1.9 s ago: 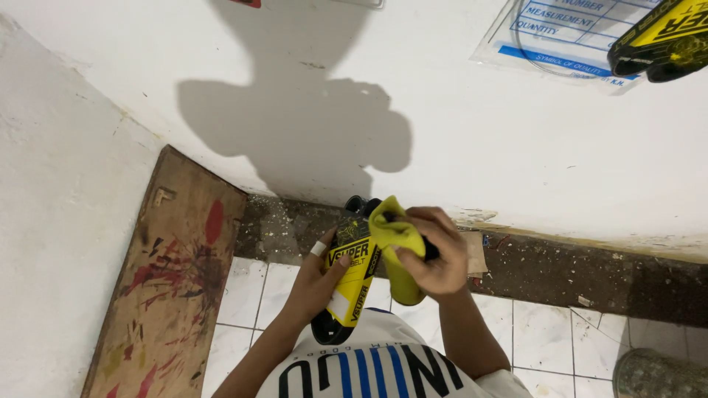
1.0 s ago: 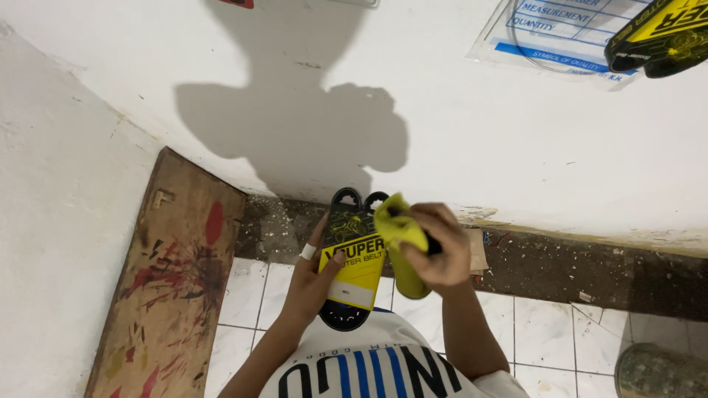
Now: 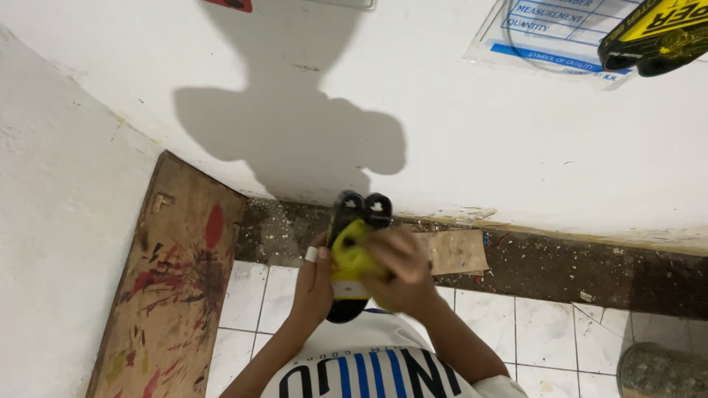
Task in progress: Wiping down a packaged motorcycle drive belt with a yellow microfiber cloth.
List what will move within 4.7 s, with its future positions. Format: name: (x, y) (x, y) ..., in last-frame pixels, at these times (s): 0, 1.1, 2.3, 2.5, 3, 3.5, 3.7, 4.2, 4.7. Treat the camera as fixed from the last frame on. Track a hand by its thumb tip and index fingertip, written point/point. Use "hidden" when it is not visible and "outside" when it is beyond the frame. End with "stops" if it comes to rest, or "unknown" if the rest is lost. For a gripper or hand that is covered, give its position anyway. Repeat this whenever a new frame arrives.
drive belt in yellow and black sleeve: (352, 254) (340, 241) (342, 240) (354, 256) (355, 245) (352, 261) (355, 250) (346, 257) (350, 256)
yellow microfiber cloth: (358, 258) (370, 268) (371, 275) (380, 238) (351, 264) (382, 234) (350, 267) (378, 247) (416, 223)
left hand: (326, 252)/(333, 234) (295, 253)/(317, 222) (286, 256)/(314, 219) (318, 257)/(335, 229) (317, 265)/(335, 228) (325, 279)/(337, 235) (322, 281)/(332, 234) (310, 278)/(325, 234) (341, 280)/(329, 240)
right hand: (362, 266)/(360, 246) (362, 263)/(357, 247) (367, 273)/(358, 258) (372, 244)/(371, 230) (358, 269)/(351, 253) (375, 238)/(379, 215) (358, 267)/(351, 248) (379, 249)/(379, 231) (411, 221)/(421, 199)

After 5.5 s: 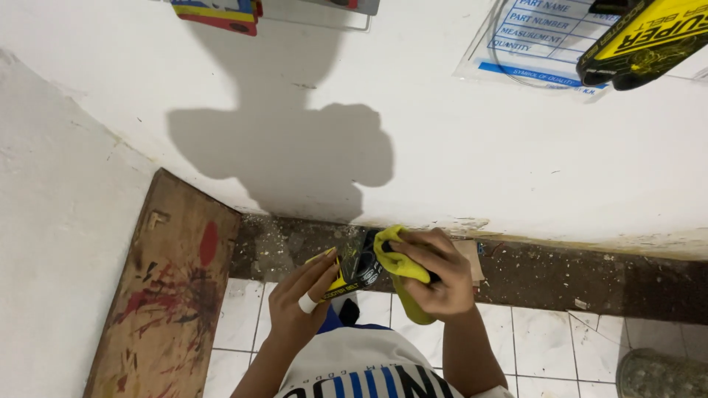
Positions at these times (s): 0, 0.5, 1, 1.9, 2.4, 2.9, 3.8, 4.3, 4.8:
drive belt in yellow and black sleeve: (338, 270) (334, 261) (328, 259) (322, 267) (321, 262) (313, 265) (351, 303) (336, 273) (328, 254)
yellow microfiber cloth: (403, 266) (396, 271) (386, 278) (392, 256) (390, 265) (423, 243) (392, 283) (399, 271) (384, 287)
left hand: (333, 285)/(339, 269) (327, 277)/(342, 252) (327, 276)/(340, 255) (326, 280)/(338, 275) (326, 273)/(333, 271) (310, 272)/(304, 269) (347, 307)/(334, 289) (320, 280)/(316, 261) (313, 249)/(323, 251)
right hand: (401, 275)/(396, 246) (393, 273)/(397, 252) (386, 281)/(388, 255) (387, 256)/(397, 242) (383, 269)/(390, 243) (418, 239)/(428, 219) (395, 262)/(383, 249) (393, 267)/(390, 247) (373, 283)/(372, 261)

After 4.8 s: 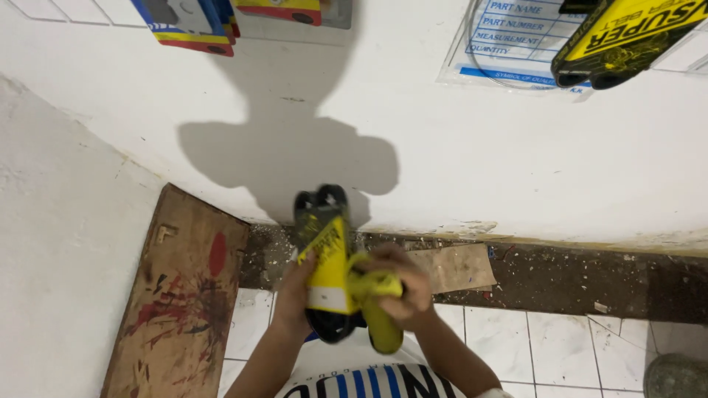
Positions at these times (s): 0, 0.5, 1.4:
drive belt in yellow and black sleeve: (326, 263) (314, 233) (335, 241)
yellow microfiber cloth: (377, 295) (344, 319) (410, 259)
left hand: (311, 258)/(322, 260) (293, 230)/(316, 226) (322, 239)/(334, 237)
right hand: (367, 291)/(364, 270) (344, 320)/(336, 306) (396, 248)/(391, 231)

